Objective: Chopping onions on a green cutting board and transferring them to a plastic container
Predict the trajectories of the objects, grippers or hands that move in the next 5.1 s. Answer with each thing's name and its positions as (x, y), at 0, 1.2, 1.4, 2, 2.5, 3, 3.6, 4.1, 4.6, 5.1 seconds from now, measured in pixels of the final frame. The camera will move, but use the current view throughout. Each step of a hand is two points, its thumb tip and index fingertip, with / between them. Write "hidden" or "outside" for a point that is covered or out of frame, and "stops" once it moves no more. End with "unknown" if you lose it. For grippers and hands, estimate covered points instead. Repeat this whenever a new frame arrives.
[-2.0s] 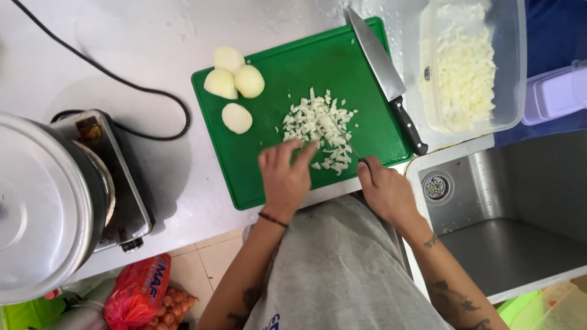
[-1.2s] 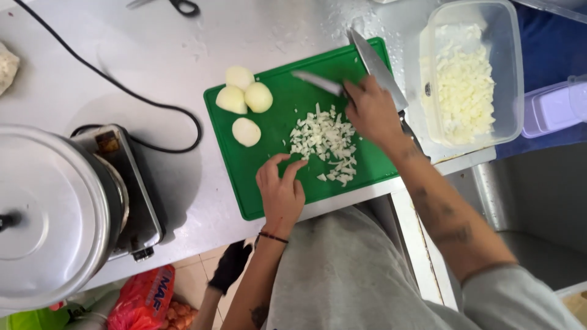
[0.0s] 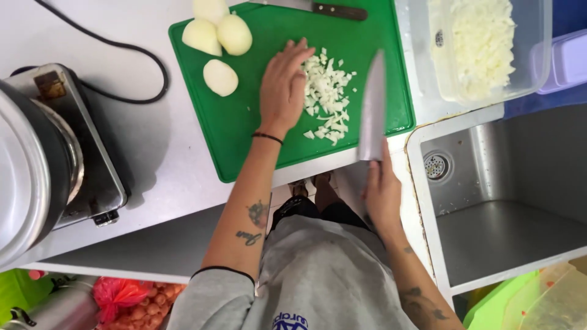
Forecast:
large chef's knife with black handle: (372, 136) (491, 51) outside outside outside (471, 149) (395, 118) (342, 110) (362, 111) (342, 116)
pile of diced onion: (325, 93) (425, 42) outside hidden hidden hidden hidden hidden hidden hidden
small bunch of diced onion bits: hidden (332, 93) (332, 93) (332, 93) (332, 93) (332, 93) (332, 93) (332, 93) (323, 109) (330, 103)
left hand: (300, 73)/(314, 50) (409, 26)/outside outside (517, 34)/(546, 9) (455, 96)/(483, 61) (318, 22)/(329, 13) (335, 62)/(346, 57) (270, 132)/(274, 95) (291, 78)/(309, 58) (317, 85)/(331, 63)
right hand: (372, 164)/(384, 140) (419, 110)/(434, 73) (506, 73)/(537, 34) (516, 148)/(522, 115) outside/(583, 197) (457, 169)/(453, 142) (424, 135)/(419, 112) (383, 132)/(376, 108) (381, 147)/(382, 122) (339, 157)/(350, 133)

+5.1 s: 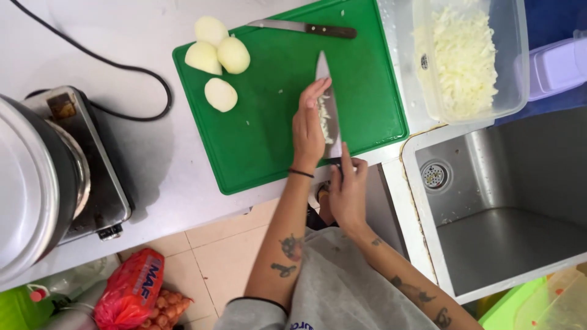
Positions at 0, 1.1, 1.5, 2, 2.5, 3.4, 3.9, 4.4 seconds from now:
large chef's knife with black handle: (331, 128) (489, 126) (519, 194) (497, 104) (498, 236) (544, 250) (438, 97) outside
clear plastic container of chopped onion: (471, 53) (471, 53) (471, 53) (471, 53) (476, 41) (495, 60) (479, 50) (479, 50)
left hand: (309, 101)/(322, 80) (517, 69)/(530, 29) (468, 100)/(485, 60) (432, 105)/(432, 82) (455, 81)/(428, 84) (452, 98)/(433, 102) (352, 126)/(361, 113) (217, 141)/(211, 123)
right hand: (334, 169)/(344, 145) (490, 177)/(486, 138) (518, 250)/(514, 213) (499, 138)/(506, 131) (508, 265)/(510, 263) (544, 290)/(550, 287) (463, 144)/(474, 123) outside

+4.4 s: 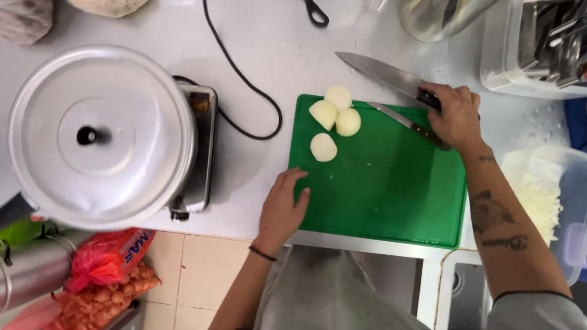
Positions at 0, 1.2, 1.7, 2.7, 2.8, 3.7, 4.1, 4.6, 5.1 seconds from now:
small knife with brown handle: (407, 123) (416, 215) (511, 297) (427, 215) (425, 216) (413, 224) (415, 213) (407, 231) (414, 213)
large chef's knife with black handle: (406, 84) (395, 82) stops
peeled onion half: (323, 147) (337, 151) (411, 186) (416, 189) (417, 188) (421, 188) (420, 187) (415, 187) (415, 188)
left hand: (306, 191)/(306, 173) (332, 159)/(324, 143) (401, 191)/(385, 178) (408, 196)/(415, 190) (412, 197)/(415, 190) (415, 194)/(417, 190) (412, 193)/(417, 190) (409, 192)/(412, 191) (408, 191)/(412, 191)
right hand: (431, 113)/(424, 88) (421, 235)/(407, 227) (512, 315)/(512, 312) (422, 230)/(427, 238) (419, 229)/(424, 238) (409, 244)/(413, 255) (411, 232)/(414, 244) (404, 246)/(406, 257) (408, 232)/(412, 244)

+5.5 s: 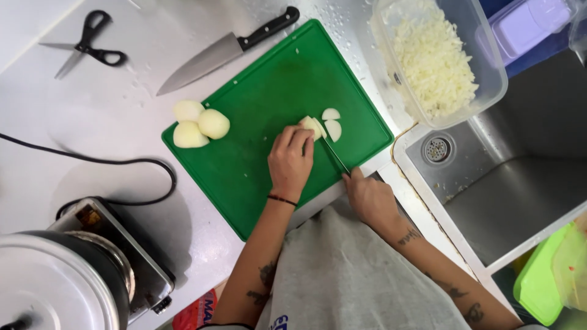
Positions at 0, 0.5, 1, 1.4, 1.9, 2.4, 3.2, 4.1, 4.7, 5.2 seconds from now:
small knife with brown handle: (340, 162) (331, 150) (337, 166) (326, 147) (328, 160) (365, 159) (348, 91) (320, 107) (330, 128) (347, 138)
left hand: (310, 137)/(310, 134) (311, 140)/(308, 135) (309, 141)/(309, 134) (308, 142)/(301, 131) (305, 139)/(299, 131) (295, 139)/(299, 121) (305, 140)/(322, 122) (318, 143)/(304, 118) (312, 149)/(298, 121) (309, 150)/(302, 127)
right hand: (344, 179)/(357, 185) (338, 170)/(350, 176) (341, 183)/(354, 188) (332, 166)/(346, 173) (332, 176)/(346, 182) (365, 179)/(380, 186) (338, 121)/(345, 116) (325, 140)/(327, 135) (328, 157)/(330, 153) (333, 160)/(343, 159)

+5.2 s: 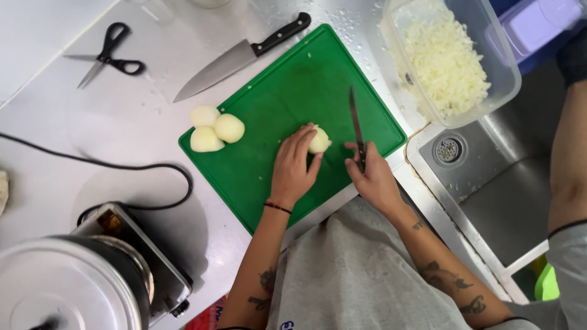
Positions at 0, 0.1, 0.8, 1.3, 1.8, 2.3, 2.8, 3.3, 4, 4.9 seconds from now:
small knife with brown handle: (360, 140) (353, 135) (350, 138) (338, 156) (329, 146) (339, 155) (336, 157) (328, 152) (331, 156) (337, 159)
left hand: (322, 152)/(316, 130) (322, 152)/(314, 128) (325, 151)/(318, 132) (324, 149)/(322, 138) (323, 149)/(320, 138) (323, 149)/(320, 137) (322, 149)/(320, 138) stops
right hand: (347, 162)/(356, 161) (341, 158)/(350, 155) (348, 152)/(360, 157) (343, 172)/(354, 175) (336, 163)/(345, 166) (345, 175)/(356, 179) (343, 175)/(355, 179) (335, 168)/(344, 171) (336, 173)/(348, 177) (342, 178)/(353, 184)

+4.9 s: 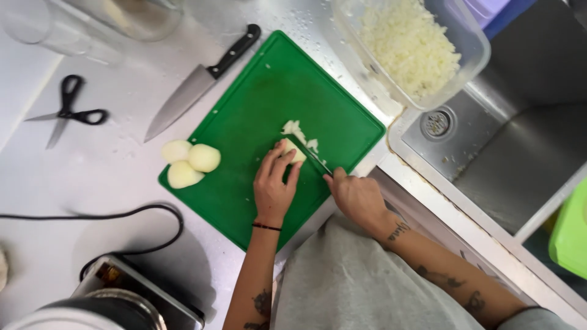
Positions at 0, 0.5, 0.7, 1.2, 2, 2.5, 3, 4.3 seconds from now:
small knife with brown handle: (318, 161) (313, 164) (304, 155) (310, 159) (307, 162) (317, 173) (311, 171) (305, 167)
right hand: (327, 181)/(341, 183) (321, 181)/(335, 183) (310, 171)/(324, 173) (316, 174)/(330, 173) (317, 182)/(331, 183) (323, 189)/(338, 190) (315, 184)/(330, 188) (313, 185)/(328, 185)

